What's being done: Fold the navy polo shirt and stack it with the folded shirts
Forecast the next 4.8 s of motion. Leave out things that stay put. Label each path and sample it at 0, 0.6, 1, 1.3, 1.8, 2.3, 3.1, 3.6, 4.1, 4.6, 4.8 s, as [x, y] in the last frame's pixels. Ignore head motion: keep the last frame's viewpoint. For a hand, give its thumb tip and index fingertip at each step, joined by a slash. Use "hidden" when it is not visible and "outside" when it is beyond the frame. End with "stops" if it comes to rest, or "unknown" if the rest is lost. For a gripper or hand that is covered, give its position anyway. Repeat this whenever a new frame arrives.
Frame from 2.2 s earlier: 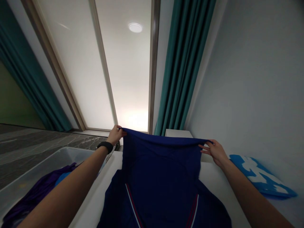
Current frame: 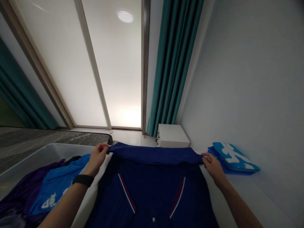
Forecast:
navy polo shirt: [153, 189] [153, 189] [153, 191] [154, 188] [153, 189] [154, 190] [153, 190] [152, 186] [154, 181] stops
left hand: [107, 147]/[108, 147] [107, 161]/[106, 159] [111, 153]/[112, 152] [112, 137]/[113, 137] [107, 157]/[108, 156] [107, 158]/[108, 158] [107, 162]/[106, 160] unknown
right hand: [202, 158]/[201, 156] [202, 171]/[201, 168] [198, 161]/[196, 159] [200, 144]/[198, 142] [203, 165]/[200, 163] [202, 166]/[200, 164] [203, 171]/[201, 168] [194, 155]/[193, 155] [191, 148]/[190, 150] [191, 147]/[191, 146] [190, 148]/[188, 146]

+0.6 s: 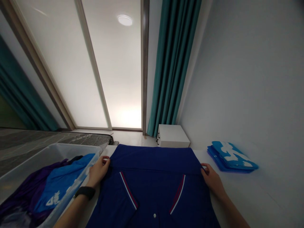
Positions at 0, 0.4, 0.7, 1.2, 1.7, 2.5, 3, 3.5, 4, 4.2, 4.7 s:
navy polo shirt: [154, 187] [154, 189] [154, 185] [154, 188] [154, 188] [153, 189] [153, 185] [155, 180] stops
left hand: [108, 160]/[108, 159] [113, 152]/[114, 151] [113, 137]/[114, 137] [108, 156]/[109, 156] [109, 157]/[109, 157] [108, 161]/[107, 159] unknown
right hand: [202, 169]/[201, 166] [198, 159]/[196, 158] [199, 142]/[197, 141] [202, 163]/[200, 161] [201, 165]/[200, 162] [203, 169]/[200, 166] [194, 154]/[193, 154] [190, 147]/[190, 149] [191, 147]/[191, 145] stops

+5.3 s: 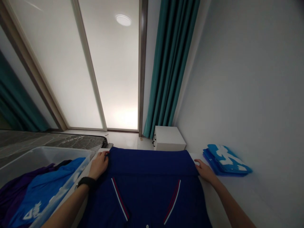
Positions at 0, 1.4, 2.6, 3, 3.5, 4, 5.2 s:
navy polo shirt: [148, 190] [148, 193] [152, 189] [154, 188] [155, 179] [155, 179] [149, 194]
left hand: [106, 156]/[109, 153] [103, 165]/[106, 157] [129, 153]/[130, 148] [113, 146]/[112, 150] [112, 145]/[113, 148] [111, 146]/[112, 148] [126, 168]/[124, 158]
right hand: [196, 164]/[194, 161] [192, 169]/[190, 163] [150, 163]/[151, 155] [148, 162]/[150, 154] [113, 159]/[117, 150] [116, 158]/[119, 149] [169, 165]/[174, 157]

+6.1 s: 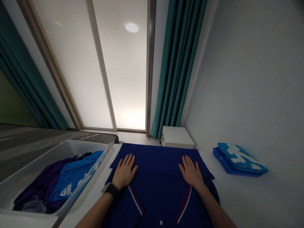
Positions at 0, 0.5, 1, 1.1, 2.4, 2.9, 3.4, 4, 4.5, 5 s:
navy polo shirt: [161, 188] [161, 188] [161, 188] [161, 188] [160, 181] [160, 175] [162, 180] [162, 209] [162, 208] [161, 207]
left hand: [137, 166]/[135, 157] [136, 165]/[135, 155] [130, 152]/[129, 146] [129, 152]/[128, 146] [124, 145]/[124, 145] [126, 137]/[125, 136] [121, 137]/[119, 137] [109, 168]/[106, 167] [110, 176]/[109, 173] [108, 177]/[109, 173]

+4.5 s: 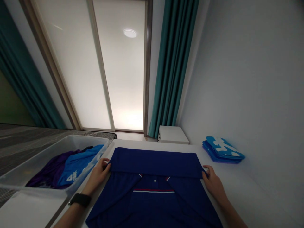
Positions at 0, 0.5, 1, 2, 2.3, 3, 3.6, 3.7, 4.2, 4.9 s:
navy polo shirt: [155, 187] [154, 187] [154, 188] [151, 175] [151, 174] [148, 177] [151, 178] [151, 177] [153, 179] [151, 182]
left hand: [111, 163]/[109, 162] [109, 164]/[109, 162] [109, 165]/[109, 162] [106, 168]/[110, 165] [106, 168]/[110, 165] [109, 154]/[113, 151] [116, 152]/[118, 149] stops
right hand: [203, 171]/[203, 168] [203, 171]/[202, 167] [203, 171]/[202, 166] [120, 150]/[112, 152] [120, 151]/[117, 151] [122, 153]/[121, 153] [128, 137]/[128, 139] [126, 139]/[126, 141] [116, 171]/[114, 173] [140, 171]/[134, 166]

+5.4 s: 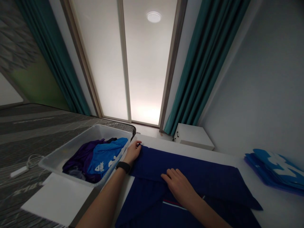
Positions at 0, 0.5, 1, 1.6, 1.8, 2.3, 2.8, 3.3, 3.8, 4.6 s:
navy polo shirt: [183, 193] [185, 196] [186, 198] [186, 201] [185, 200] stops
left hand: [140, 146]/[141, 143] [137, 154]/[137, 146] [137, 154]/[136, 147] [137, 155]/[137, 149] [138, 155]/[137, 148] [137, 154]/[137, 148] [136, 154]/[136, 149] [157, 161]/[158, 152] [183, 173]/[182, 160] [178, 167]/[176, 157]
right hand: [171, 179]/[163, 177] [184, 182]/[176, 180] [192, 191]/[185, 188] [226, 198]/[218, 192] [245, 198]/[238, 189] [260, 201]/[249, 187] [264, 207]/[251, 193] [227, 186]/[221, 173] [196, 168]/[195, 158] [219, 170]/[218, 162]

